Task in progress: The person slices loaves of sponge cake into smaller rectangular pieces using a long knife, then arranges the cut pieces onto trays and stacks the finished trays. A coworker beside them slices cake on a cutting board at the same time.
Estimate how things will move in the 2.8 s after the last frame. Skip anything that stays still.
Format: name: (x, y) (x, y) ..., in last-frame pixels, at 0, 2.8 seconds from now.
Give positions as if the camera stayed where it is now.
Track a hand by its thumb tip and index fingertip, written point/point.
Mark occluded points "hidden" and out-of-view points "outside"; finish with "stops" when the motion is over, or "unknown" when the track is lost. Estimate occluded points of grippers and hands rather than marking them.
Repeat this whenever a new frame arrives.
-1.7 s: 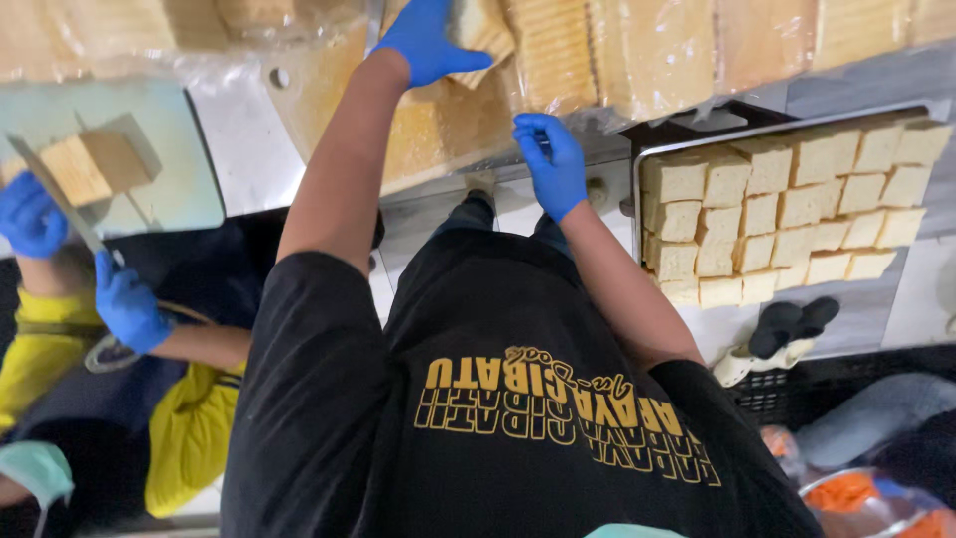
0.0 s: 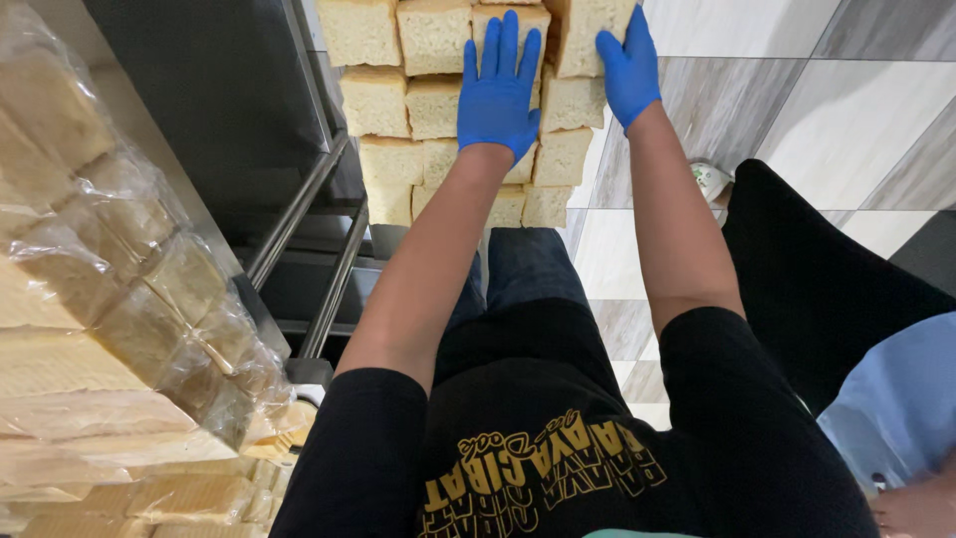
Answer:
left hand: (551, 100)/outside (435, 318)/(424, 301)

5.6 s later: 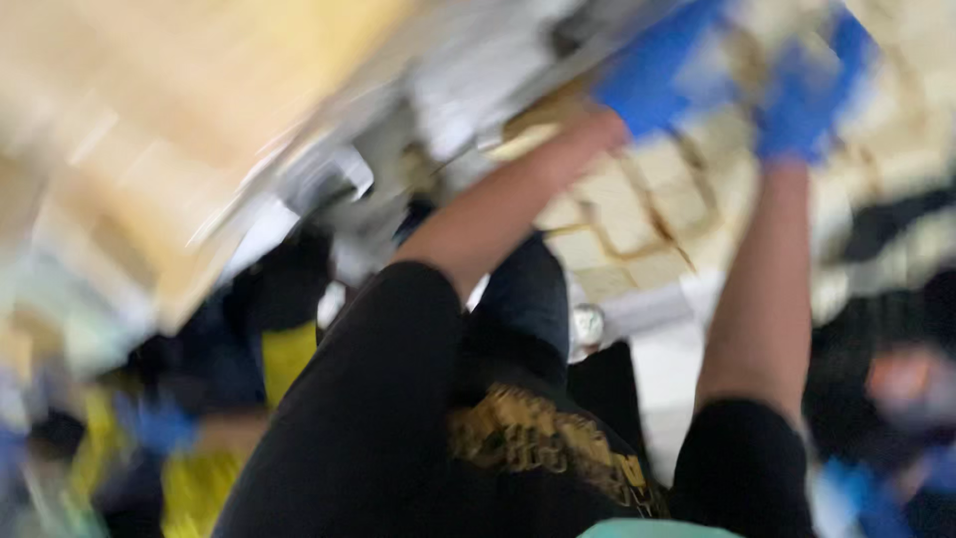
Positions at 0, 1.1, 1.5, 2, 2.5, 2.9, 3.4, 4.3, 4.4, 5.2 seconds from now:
long black-handled knife: hidden (115, 166) (179, 162) (217, 163) (243, 185) (227, 183) (224, 200) (135, 135) (131, 141) (119, 160)
left hand: (734, 90)/(732, 59) (219, 210)/(252, 194) (264, 262)/(268, 248) (230, 249)/(178, 236) (231, 245)/(169, 230) (215, 244)/(174, 230) outside (219, 259)/(140, 234) (229, 259)/(151, 227) (221, 236)/(226, 237)
right hand: (799, 8)/outside (149, 199)/(170, 208) (252, 194)/(271, 199) (275, 195)/(289, 200) (272, 225)/(289, 222) (262, 227)/(275, 219) (234, 242)/(258, 237) (167, 203)/(132, 158) (152, 203)/(107, 162) (195, 258)/(180, 228)

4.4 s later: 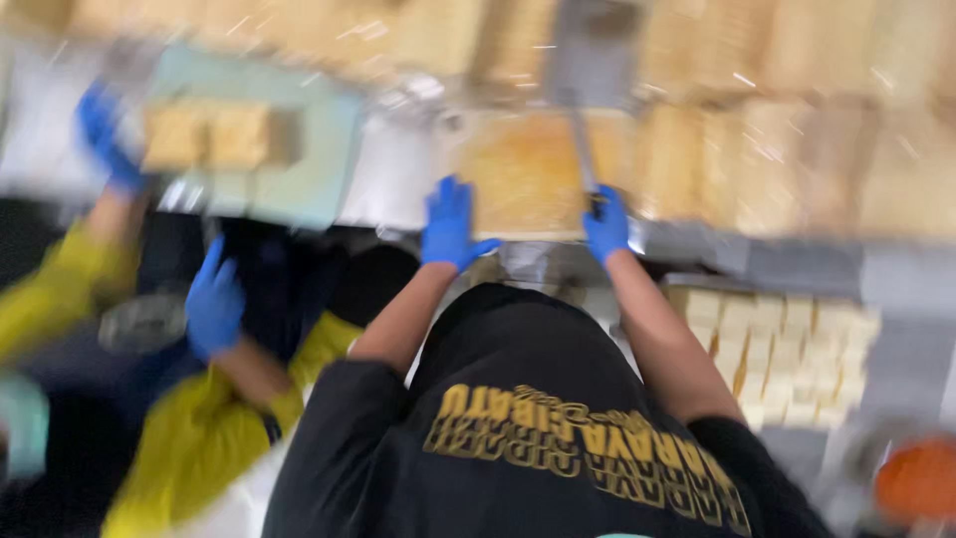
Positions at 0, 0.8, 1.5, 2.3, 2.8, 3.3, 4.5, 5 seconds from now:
left hand: (499, 244)/(465, 181) (527, 230)/(519, 231) (547, 306)/(549, 301) (552, 314)/(537, 318) (539, 299)/(533, 302) (650, 303)/(642, 338) (519, 290)/(503, 295) (574, 306)/(554, 302)
right hand: (574, 192)/(586, 160) (585, 240)/(595, 220) (716, 431)/(786, 458) (604, 353)/(614, 352) (614, 335)/(639, 338) (592, 303)/(663, 284) (773, 378)/(790, 396) (778, 389)/(770, 387)

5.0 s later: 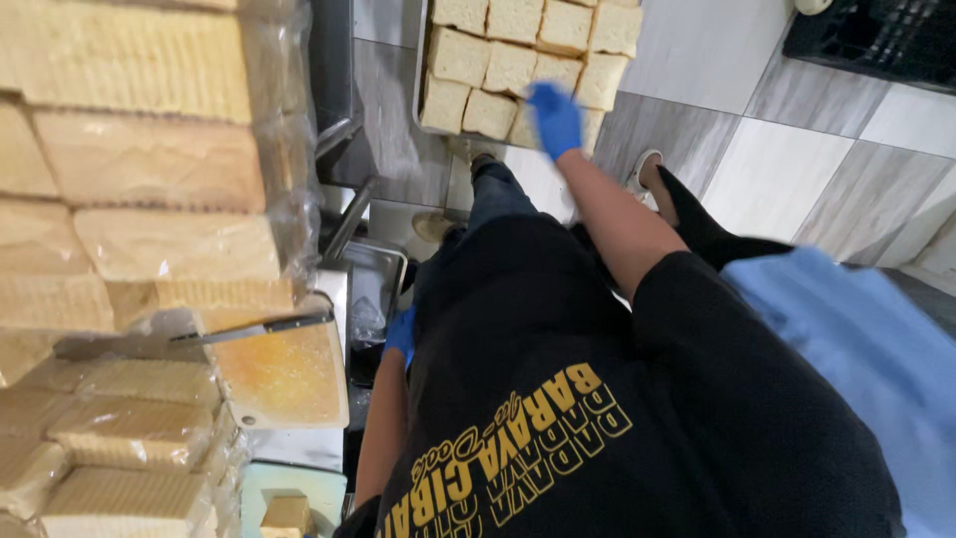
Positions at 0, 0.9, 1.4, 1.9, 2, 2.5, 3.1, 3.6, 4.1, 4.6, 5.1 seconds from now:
long black-handled knife: (254, 329) (254, 329) (254, 329) (254, 329) (254, 329) (254, 329) (224, 334) (233, 321) stops
left hand: (419, 285)/(420, 285) (416, 276)/(413, 277) (422, 284)/(416, 273) (420, 311)/(425, 302) (420, 316)/(427, 305) (327, 354)/(320, 350) (316, 337)/(287, 372) (322, 337)/(287, 369) (325, 333)/(289, 365) (273, 374)/(258, 412) (220, 412)/(198, 473)
right hand: (529, 63)/(532, 54) outside (413, 195)/(402, 196) (303, 319)/(300, 328) (305, 327)/(303, 336) (338, 280)/(333, 285) (311, 317)/(278, 324) (292, 322)/(252, 307) (296, 315)/(252, 308) (311, 319)/(259, 307) (311, 313)/(257, 301)

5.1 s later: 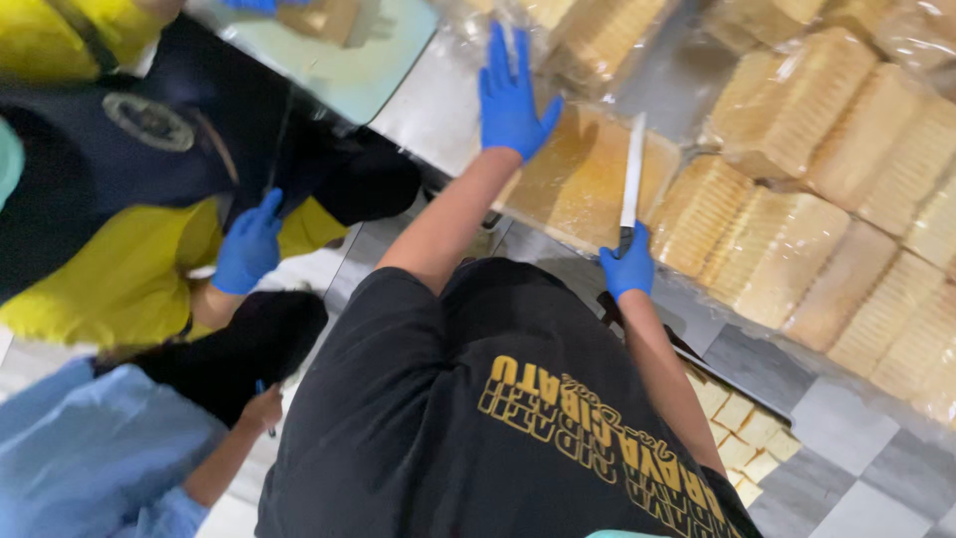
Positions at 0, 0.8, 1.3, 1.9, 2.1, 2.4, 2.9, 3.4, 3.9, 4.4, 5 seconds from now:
long black-handled knife: (632, 185) (632, 175) (649, 152) (632, 182) (623, 190) (626, 220) (670, 212) (694, 168) (718, 167) (656, 161) (659, 167)
ridged sponge cake piece: hidden hidden hidden hidden (531, 187) (510, 171) (550, 186) (605, 215) (578, 163) (599, 122) (616, 132)
left hand: (561, 101)/(519, 32) (535, 221)/(523, 170) (544, 262)/(527, 264) (562, 314)/(563, 308) (577, 294)/(578, 286) (526, 198)/(523, 152) (545, 161)/(559, 150) (600, 208)/(610, 141) (557, 127)/(602, 136) (561, 94)/(616, 89) (585, 103)/(643, 98)
right hand: (598, 242)/(634, 209) (607, 227)/(641, 196) (621, 224)/(631, 189) (612, 224)/(636, 189) (604, 227)/(646, 188) (604, 249)/(633, 217) (601, 251)/(619, 232) (631, 205)/(642, 188) (712, 193)/(682, 179) (637, 265)/(628, 250) (642, 264)/(620, 253)

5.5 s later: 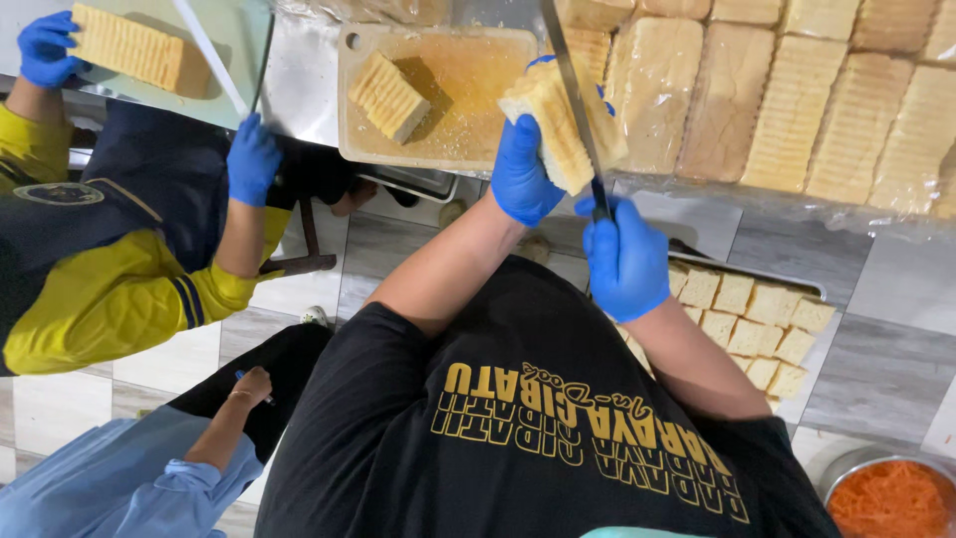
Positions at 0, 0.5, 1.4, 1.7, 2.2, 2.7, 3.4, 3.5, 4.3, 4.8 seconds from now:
long black-handled knife: (575, 108) (583, 155) hidden hidden (604, 139) (680, 143) (611, 147) (611, 148) (612, 85) (589, 83)
ridged sponge cake piece: (565, 126) (564, 137) (594, 193) (577, 176) (507, 151) (509, 114) (512, 62) (512, 62) (512, 62) hidden
ridged sponge cake piece: (387, 99) (387, 99) (387, 99) (387, 99) (387, 99) (387, 99) (394, 102) (397, 101) (532, 97) (494, 64)
left hand: (523, 122)/(565, 67) (547, 160)/(567, 85) (625, 248)/(626, 152) (613, 225)/(610, 138) (543, 162)/(524, 122) unknown
right hand: (602, 219)/(587, 211) (605, 237)/(594, 224) (619, 250)/(615, 219) (610, 240)/(600, 227) (600, 232)/(588, 217) (651, 227)/(633, 211) (610, 214)/(586, 209) (610, 215)/(586, 208) (581, 110)/(580, 96) (594, 165)/(607, 176)

